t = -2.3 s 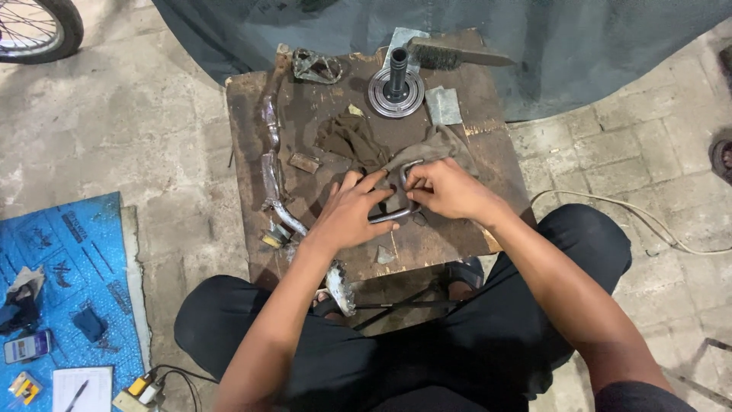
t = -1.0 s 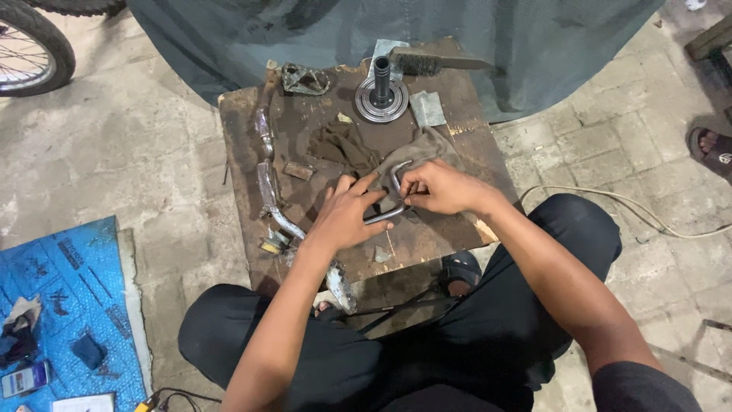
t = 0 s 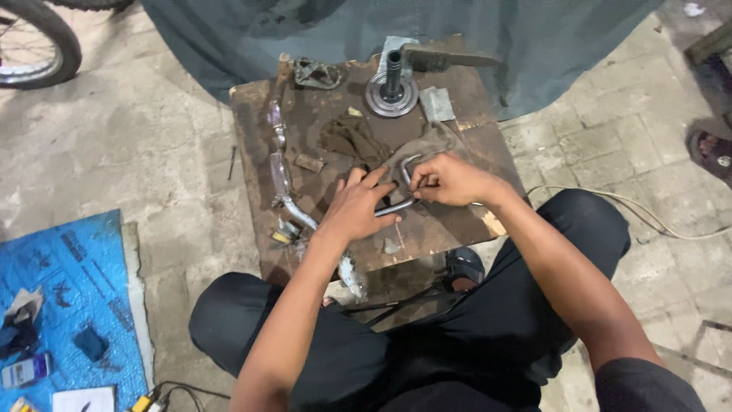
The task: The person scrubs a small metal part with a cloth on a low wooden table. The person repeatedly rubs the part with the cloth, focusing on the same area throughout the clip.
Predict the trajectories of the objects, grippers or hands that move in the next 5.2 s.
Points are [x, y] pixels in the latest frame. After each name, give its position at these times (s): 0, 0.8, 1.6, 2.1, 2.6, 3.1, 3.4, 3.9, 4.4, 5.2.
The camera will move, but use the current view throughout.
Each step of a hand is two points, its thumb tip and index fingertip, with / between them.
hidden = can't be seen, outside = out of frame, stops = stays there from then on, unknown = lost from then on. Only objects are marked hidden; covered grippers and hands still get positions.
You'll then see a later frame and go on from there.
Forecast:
left hand: [396, 220]/[393, 189] [395, 220]/[393, 189] [396, 220]/[393, 190] [395, 220]/[393, 190] [394, 221]/[392, 190] [397, 214]/[391, 190] [397, 205]/[391, 190] stops
right hand: [415, 194]/[411, 192] [412, 188]/[409, 185] [413, 188]/[408, 185] [412, 182]/[408, 180] [412, 175]/[409, 171] [404, 173]/[399, 167] [407, 177]/[404, 172] [405, 172]/[403, 167] [403, 168]/[401, 162] [405, 174]/[400, 170]

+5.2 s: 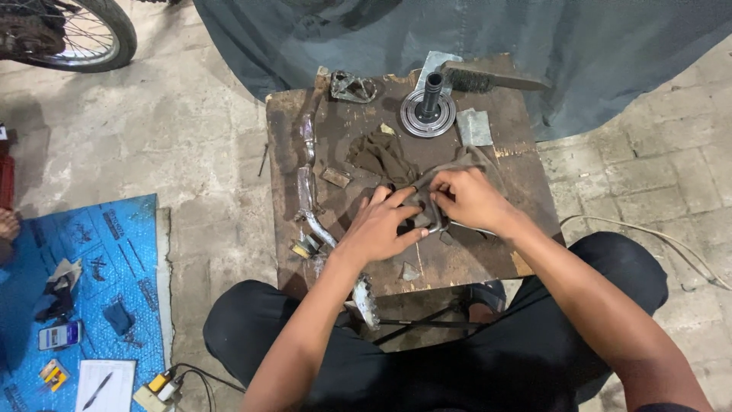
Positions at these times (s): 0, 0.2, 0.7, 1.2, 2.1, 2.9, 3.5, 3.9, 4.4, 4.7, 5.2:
right hand: [434, 198]/[430, 194] [436, 198]/[431, 192] [436, 201]/[432, 197] [436, 202]/[433, 199] [433, 195]/[429, 188] [437, 203]/[432, 201] [436, 205]/[431, 203] [436, 209]/[431, 208] [432, 194]/[429, 191] [436, 217]/[433, 218] [436, 221]/[435, 220]

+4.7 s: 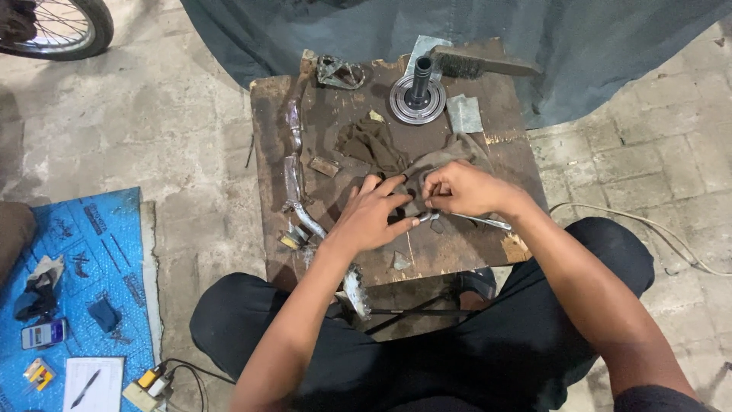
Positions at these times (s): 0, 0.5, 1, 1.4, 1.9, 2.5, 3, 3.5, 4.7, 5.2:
grey-brown cloth: [452, 153] [451, 154] [453, 149] [459, 146] [454, 153] [456, 150] stops
right hand: [428, 205]/[425, 206] [428, 210]/[426, 209] [428, 184]/[422, 183] [425, 173]/[423, 168] [428, 199]/[423, 198] [431, 187]/[429, 186] [431, 169]/[430, 165] [426, 183]/[422, 180] [427, 180]/[425, 179] [431, 182]/[429, 181]

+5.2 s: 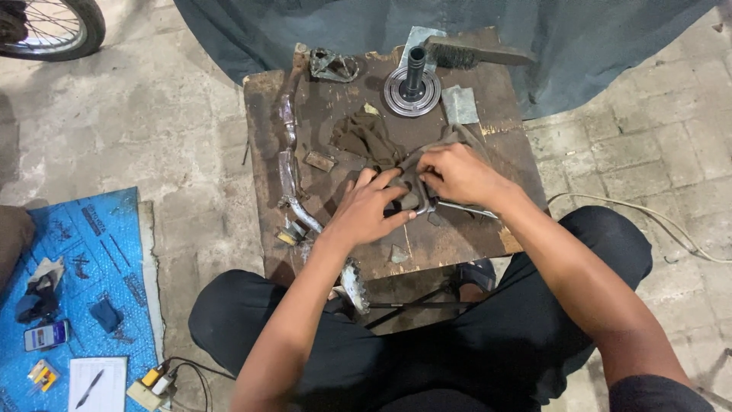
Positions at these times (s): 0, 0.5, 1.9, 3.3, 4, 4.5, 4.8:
right hand: [424, 176]/[422, 175] [428, 181]/[426, 180] [432, 198]/[428, 197] [429, 192]/[421, 188] [429, 189]/[424, 186] [426, 186]/[422, 186] [425, 177]/[423, 177]

